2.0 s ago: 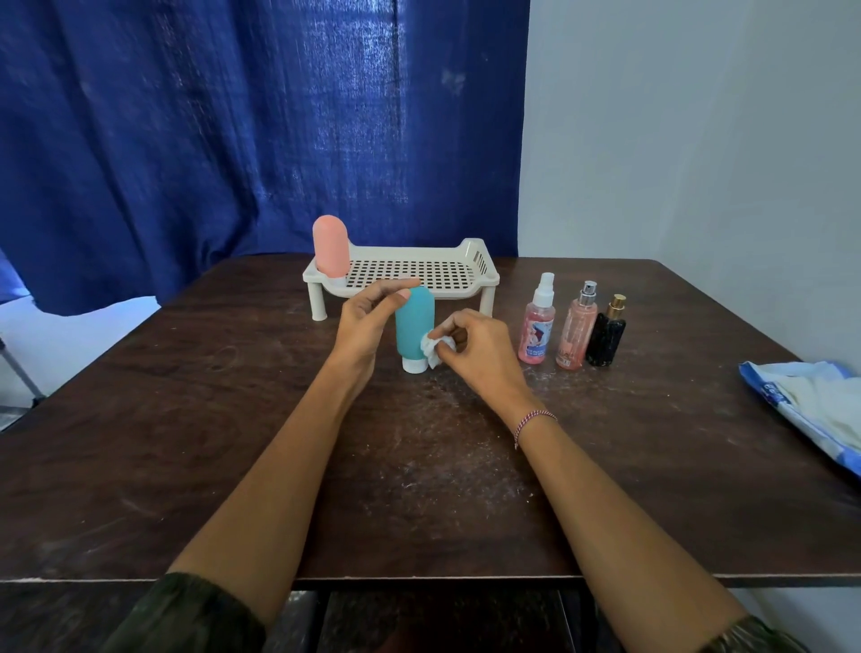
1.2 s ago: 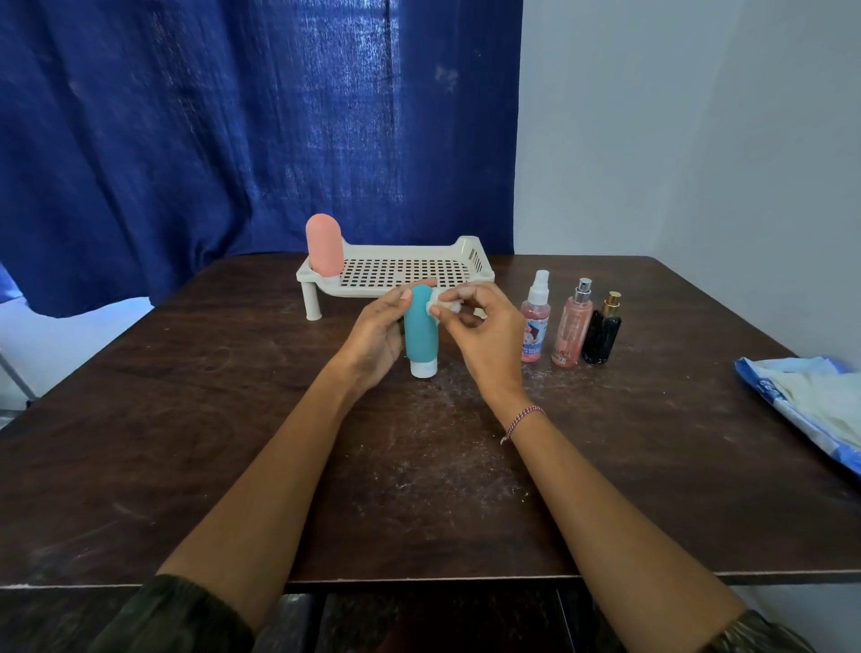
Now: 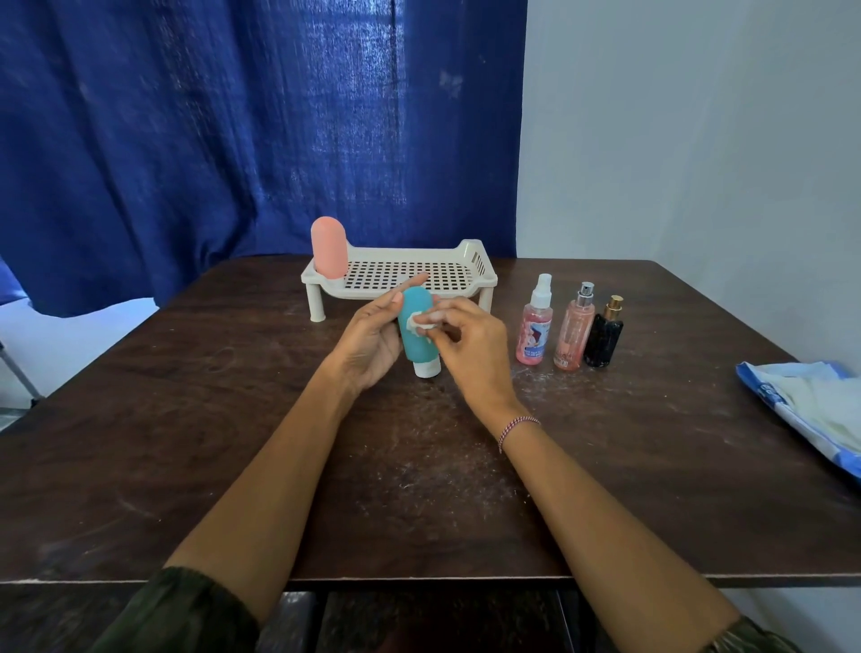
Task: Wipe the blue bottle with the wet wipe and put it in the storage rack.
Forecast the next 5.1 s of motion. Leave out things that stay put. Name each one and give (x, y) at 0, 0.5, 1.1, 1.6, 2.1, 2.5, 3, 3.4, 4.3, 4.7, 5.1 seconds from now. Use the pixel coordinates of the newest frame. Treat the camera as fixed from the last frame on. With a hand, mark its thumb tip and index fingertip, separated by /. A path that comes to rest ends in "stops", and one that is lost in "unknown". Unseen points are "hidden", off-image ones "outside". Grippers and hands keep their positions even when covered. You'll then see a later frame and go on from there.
blue squeeze bottle with white cap: (418, 333) (415, 331) (415, 325) (422, 331) (424, 321) (431, 326) (436, 332) stops
crumpled white wet wipe: (421, 323) (412, 327) (435, 336) (433, 314) (438, 337) (454, 314) (458, 306) (441, 303) (436, 319) (454, 305) (456, 304)
left hand: (403, 294)/(426, 278) (401, 291)/(422, 277) (402, 294)/(409, 275) (412, 288)/(413, 269) (408, 291)/(410, 275) (418, 301)/(426, 280) (430, 308)/(438, 294) (434, 312)/(445, 286) (422, 293)/(444, 281) (432, 302)/(443, 283) (426, 298)/(440, 283)
right hand: (425, 327)/(423, 314) (417, 341)/(411, 325) (439, 337)/(434, 322) (437, 320)/(439, 300) (435, 337)/(432, 324) (452, 310)/(460, 292) (460, 301)/(468, 284) (443, 305)/(444, 287) (441, 343)/(432, 310) (459, 307)/(459, 287) (456, 305)/(463, 285)

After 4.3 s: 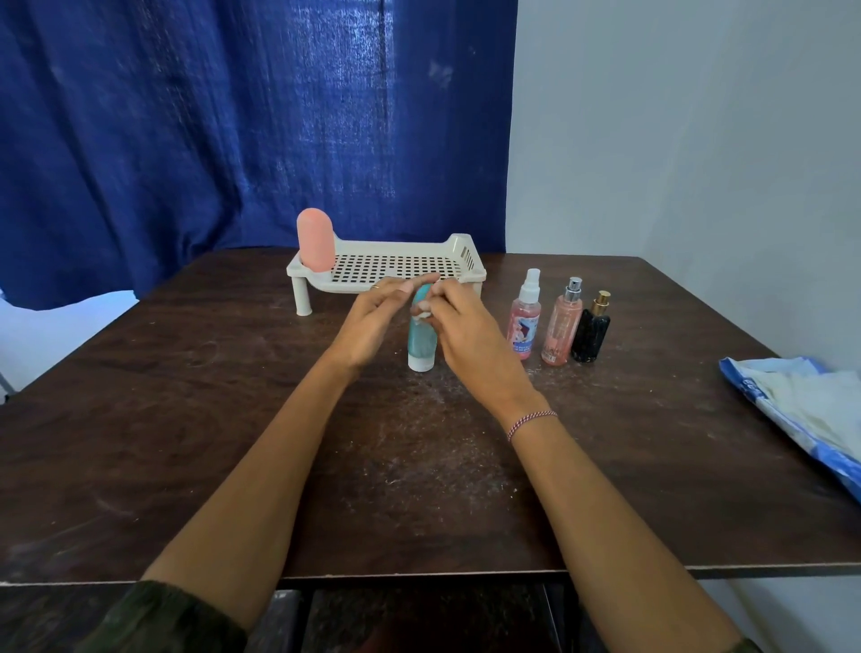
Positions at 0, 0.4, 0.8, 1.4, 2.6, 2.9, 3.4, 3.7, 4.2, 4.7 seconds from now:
blue squeeze bottle with white cap: (421, 330) (418, 327) (419, 327) (411, 326) (405, 320) stops
crumpled white wet wipe: (424, 314) (443, 299) (444, 298) (427, 328) (418, 337) (420, 339) (426, 338) (414, 336) (407, 337) (417, 322)
left hand: (410, 287)/(432, 275) (420, 296)/(431, 277) (414, 292)/(429, 277) (412, 291)/(416, 273) (401, 288)/(400, 268) (390, 283)/(398, 268) (383, 285)/(398, 272) (379, 282)/(396, 269) (379, 279)/(390, 265) (385, 280)/(401, 266)
right hand: (429, 337)/(420, 304) (447, 301)/(447, 281) (445, 300)/(452, 279) (424, 330)/(428, 313) (415, 342)/(414, 325) (416, 342)/(416, 324) (421, 338)/(423, 319) (410, 340)/(406, 319) (405, 346)/(400, 324) (414, 330)/(414, 305)

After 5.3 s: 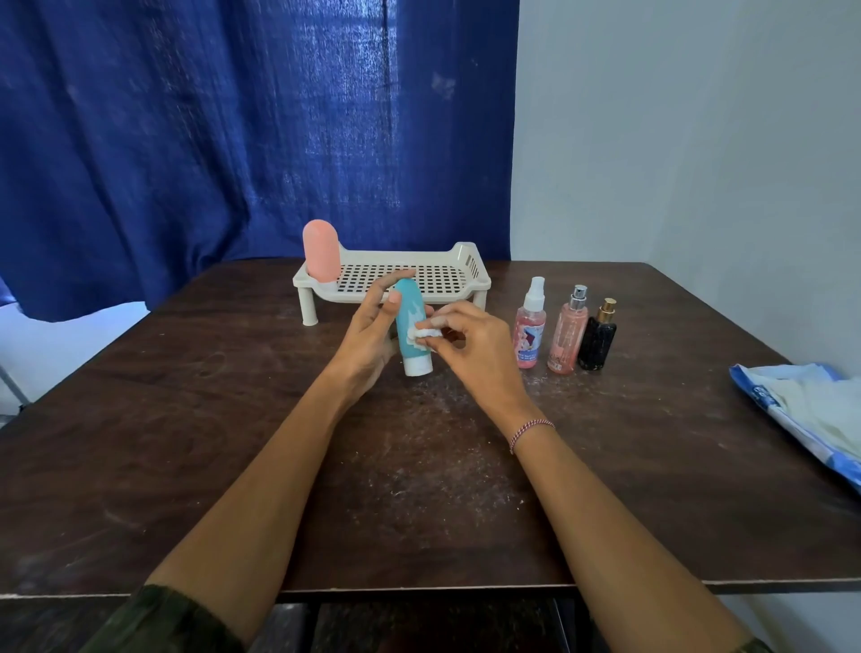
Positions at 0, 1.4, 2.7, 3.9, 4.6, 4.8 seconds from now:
blue squeeze bottle with white cap: (412, 326) (424, 334) (389, 310) (381, 318) (415, 329) (422, 340)
crumpled white wet wipe: (424, 333) (443, 309) (404, 340) (409, 344) (443, 317) (452, 310)
left hand: (401, 292)/(415, 274) (416, 297)/(436, 276) (363, 275)/(389, 258) (350, 280)/(375, 268) (395, 287)/(419, 278) (410, 295)/(434, 290)
right hand: (422, 338)/(424, 316) (443, 309)/(450, 292) (410, 343)/(406, 321) (414, 347)/(407, 325) (441, 317)/(450, 293) (449, 308)/(461, 289)

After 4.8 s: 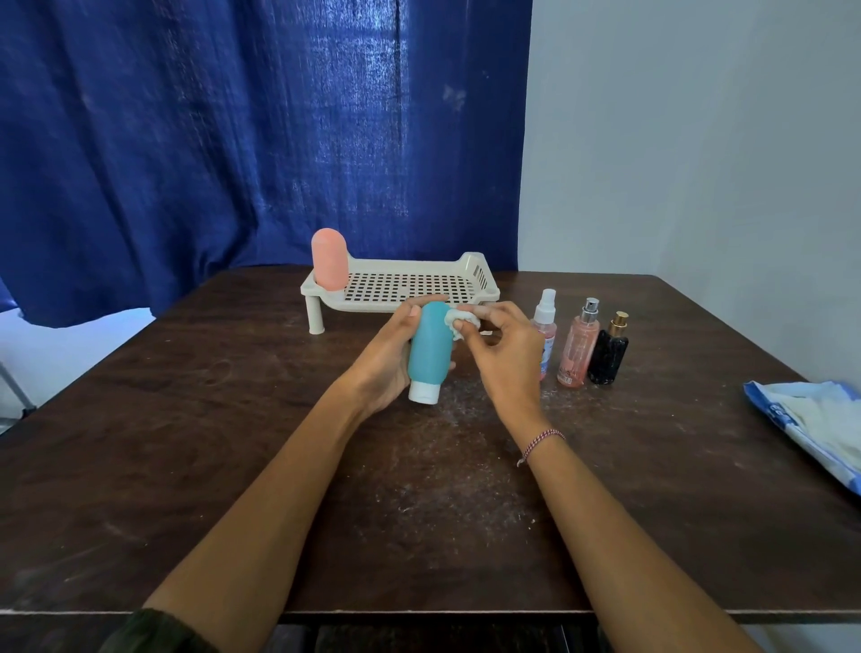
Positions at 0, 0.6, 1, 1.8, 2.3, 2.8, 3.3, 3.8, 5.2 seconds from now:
blue squeeze bottle with white cap: (430, 351) (428, 356) (413, 337) (394, 324) (381, 319) (385, 320) (388, 318) (398, 316) (396, 300)
crumpled white wet wipe: (461, 320) (440, 328) (409, 353) (424, 348) (413, 349) (430, 332) (434, 330) (442, 325) (450, 327)
left hand: (420, 306)/(443, 300) (429, 311)/(451, 291) (398, 294)/(421, 275) (383, 283)/(392, 268) (357, 292)/(361, 275) (396, 303)/(358, 287) (394, 300)/(367, 284) (407, 306)/(380, 276) (393, 297)/(379, 281)
right hand: (458, 319)/(471, 300) (444, 330)/(446, 316) (417, 356)/(413, 339) (428, 348)/(421, 328) (420, 357)/(412, 334) (430, 340)/(431, 318) (431, 335)/(432, 315) (442, 325)/(445, 305) (445, 328)/(453, 314)

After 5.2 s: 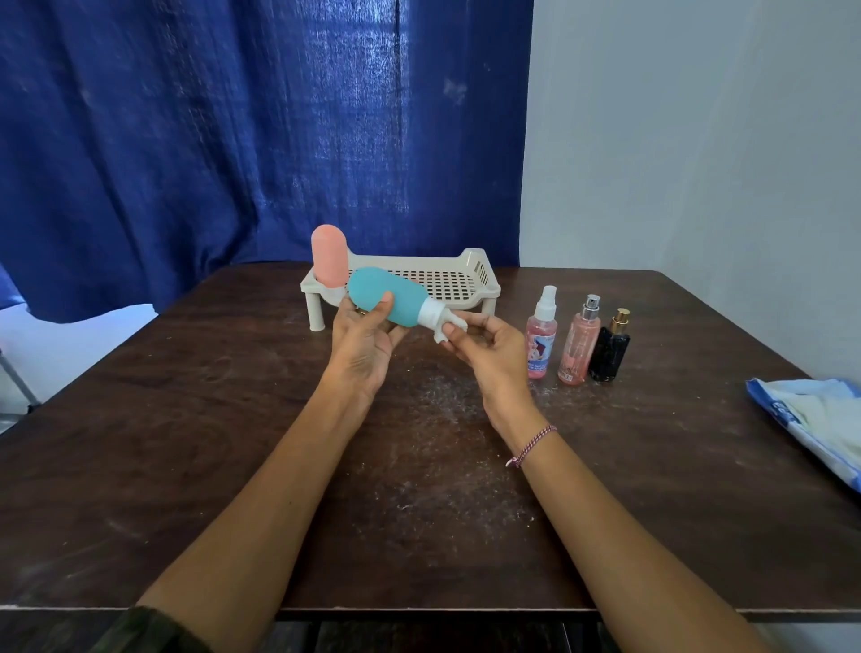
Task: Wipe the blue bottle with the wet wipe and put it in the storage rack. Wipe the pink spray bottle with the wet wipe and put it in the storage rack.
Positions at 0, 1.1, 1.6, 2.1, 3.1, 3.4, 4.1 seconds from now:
blue squeeze bottle with white cap: (396, 298) (387, 300) (398, 311) (400, 293) (366, 261) stops
crumpled white wet wipe: (449, 324) (431, 355) (426, 380) stops
left hand: (392, 295)/(378, 278) (390, 298)/(368, 274) (399, 309)/(372, 274) (392, 291)/(379, 271) (359, 275)/(349, 261) (360, 278)/(351, 264) (362, 271)/(346, 253)
right hand: (444, 326)/(453, 311) (430, 355)/(434, 342) (425, 345)/(434, 325) (408, 295)/(420, 283) (373, 264)/(385, 255) (373, 267)/(384, 256) (383, 265)/(400, 248)

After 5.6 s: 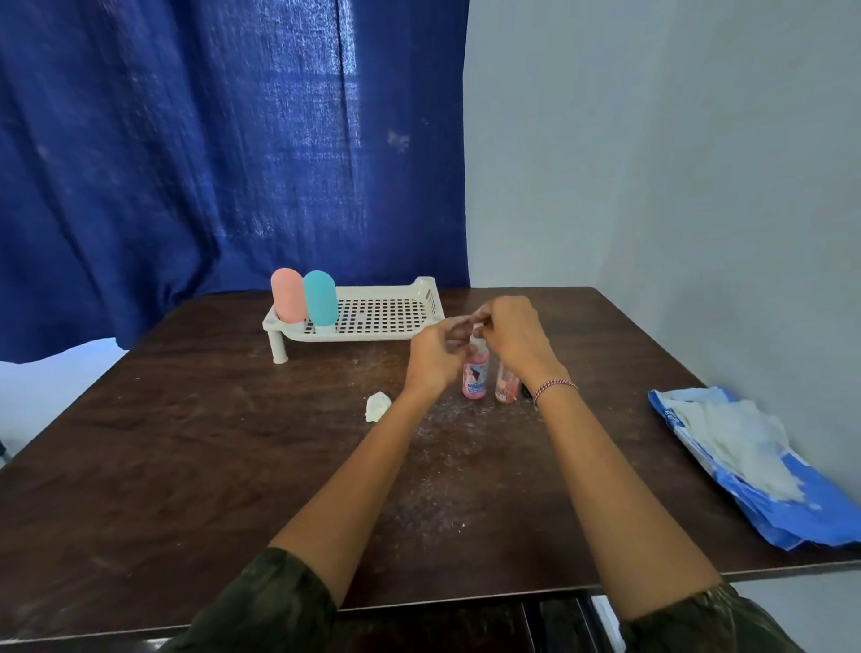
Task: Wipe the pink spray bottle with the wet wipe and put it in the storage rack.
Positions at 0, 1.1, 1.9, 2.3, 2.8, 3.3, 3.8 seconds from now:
crumpled white wet wipe: (378, 407) (378, 407) (399, 391) (407, 372) (414, 343) (409, 348) (403, 350)
pink spray bottle with white nozzle: (475, 366) (391, 364) (386, 369) stops
left hand: (468, 349)/(469, 319) (383, 346)/(378, 329) (394, 346)/(381, 331) (393, 342)/(375, 314) (411, 350)/(402, 340) (397, 350)/(396, 336) (380, 348)/(395, 341)
right hand: (480, 331)/(477, 321) (389, 387)/(386, 376) (402, 380)/(396, 362) (411, 365)/(404, 352) (408, 359)/(417, 330) (417, 347)/(419, 326) (422, 344)/(427, 321)

